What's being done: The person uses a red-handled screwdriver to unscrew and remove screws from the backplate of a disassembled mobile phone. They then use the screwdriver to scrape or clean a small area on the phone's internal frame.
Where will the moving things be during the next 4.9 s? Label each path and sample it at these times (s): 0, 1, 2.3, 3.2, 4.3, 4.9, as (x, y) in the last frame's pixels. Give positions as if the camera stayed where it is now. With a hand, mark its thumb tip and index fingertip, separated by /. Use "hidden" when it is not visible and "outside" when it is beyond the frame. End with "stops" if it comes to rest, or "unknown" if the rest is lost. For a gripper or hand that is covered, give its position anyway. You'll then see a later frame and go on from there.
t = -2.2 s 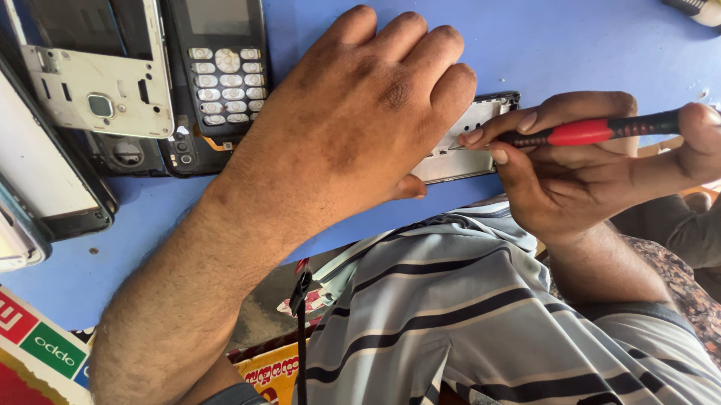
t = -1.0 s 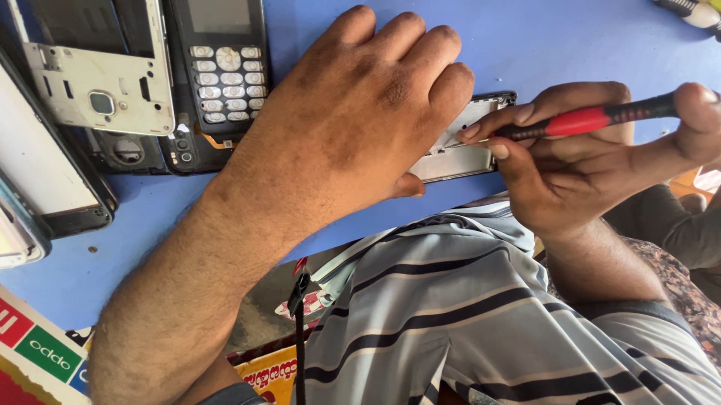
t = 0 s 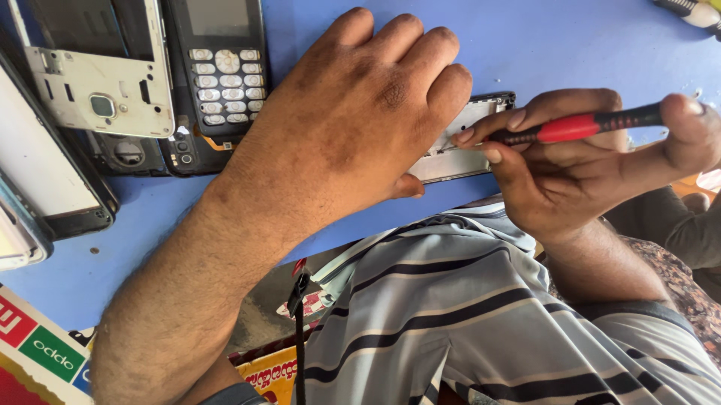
right hand: (485, 150)/(504, 145) (480, 149)/(526, 119) (480, 145)/(492, 142) (492, 136)/(526, 100) (481, 144)/(508, 135) (481, 150)/(509, 144)

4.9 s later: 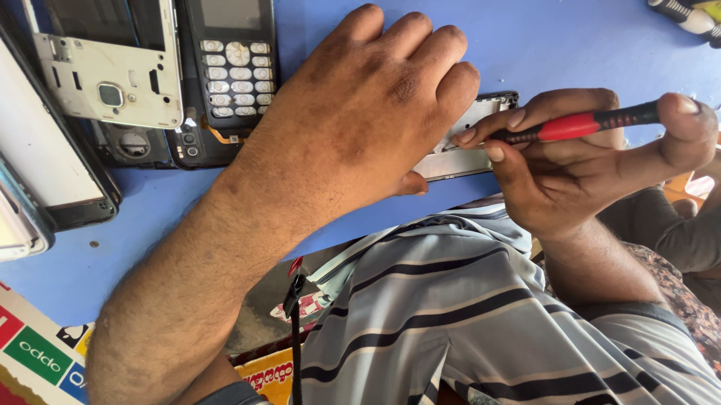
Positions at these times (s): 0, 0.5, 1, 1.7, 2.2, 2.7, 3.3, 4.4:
red and black precision screwdriver: (567, 127) (566, 125) (570, 123) (567, 115) (570, 112) (568, 113) (572, 113) (569, 118)
right hand: (487, 149)/(515, 144) (487, 145)/(519, 138) (491, 140)/(519, 127) (501, 134)/(661, 97) (505, 131)/(673, 102) (500, 135)/(652, 92) (496, 130)/(639, 71) (493, 135)/(565, 99)

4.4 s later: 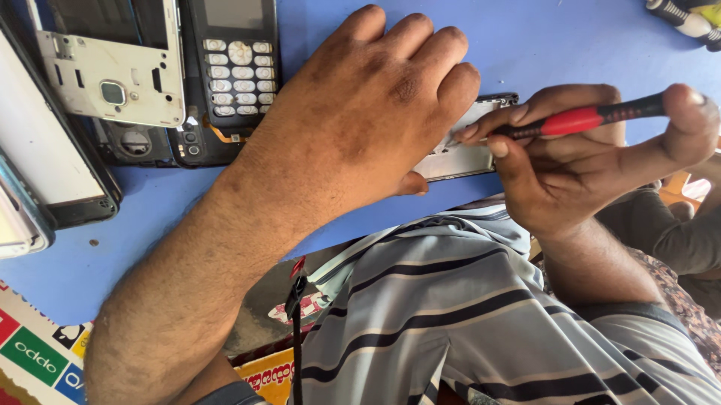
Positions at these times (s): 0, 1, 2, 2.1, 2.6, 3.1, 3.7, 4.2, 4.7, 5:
right hand: (494, 138)/(566, 102) (491, 144)/(519, 135) (497, 143)/(540, 121) (498, 141)/(540, 122) (493, 142)/(552, 124) (491, 146)/(520, 138) (491, 147)/(531, 132) (489, 143)/(534, 129) (492, 140)/(517, 135) (494, 141)/(537, 132)

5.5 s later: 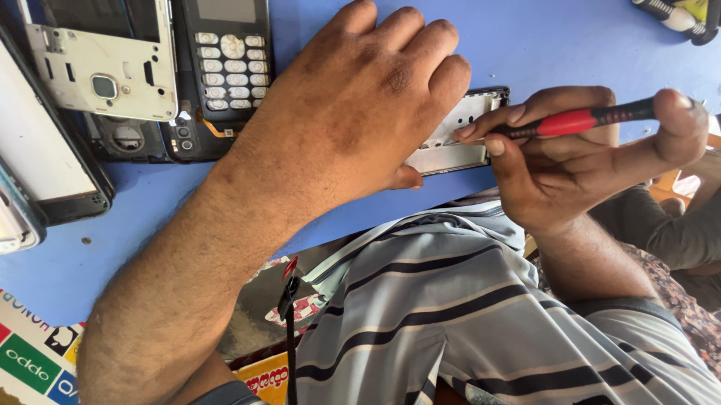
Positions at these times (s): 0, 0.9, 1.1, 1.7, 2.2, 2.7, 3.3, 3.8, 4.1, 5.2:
red and black precision screwdriver: (564, 123) (558, 121) (559, 123) (562, 107) (564, 105) (566, 105) (565, 107) (561, 116) stops
right hand: (489, 134)/(528, 117) (485, 135)/(622, 94) (488, 134)/(650, 100) (500, 128)/(655, 94) (500, 126)/(654, 89) (502, 126)/(654, 92) (497, 127)/(640, 87) (496, 131)/(660, 90) stops

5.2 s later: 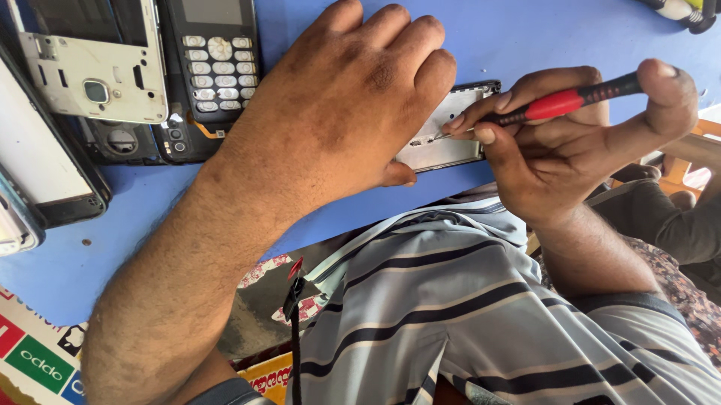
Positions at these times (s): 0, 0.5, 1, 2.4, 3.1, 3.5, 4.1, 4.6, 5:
right hand: (487, 127)/(642, 80) (489, 129)/(641, 87) (486, 125)/(639, 80) (477, 131)/(493, 127) (472, 135)/(487, 138) (470, 131)/(489, 113) (472, 125)/(514, 93) (482, 120)/(600, 75) (490, 121)/(657, 84)

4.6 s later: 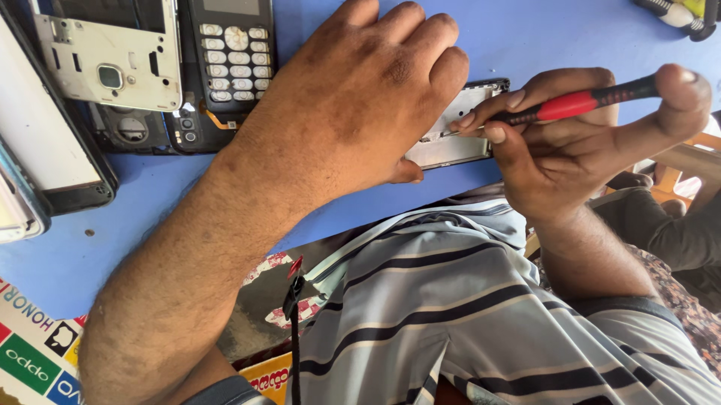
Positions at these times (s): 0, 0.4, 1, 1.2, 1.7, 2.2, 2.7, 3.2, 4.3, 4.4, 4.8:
right hand: (491, 120)/(614, 76) (497, 122)/(667, 87) (498, 122)/(636, 72) (496, 124)/(653, 79) (499, 124)/(644, 79) (497, 123)/(661, 87) (499, 120)/(662, 84) (497, 126)/(658, 88) (492, 124)/(637, 71) (496, 122)/(654, 90) (495, 120)/(647, 86)

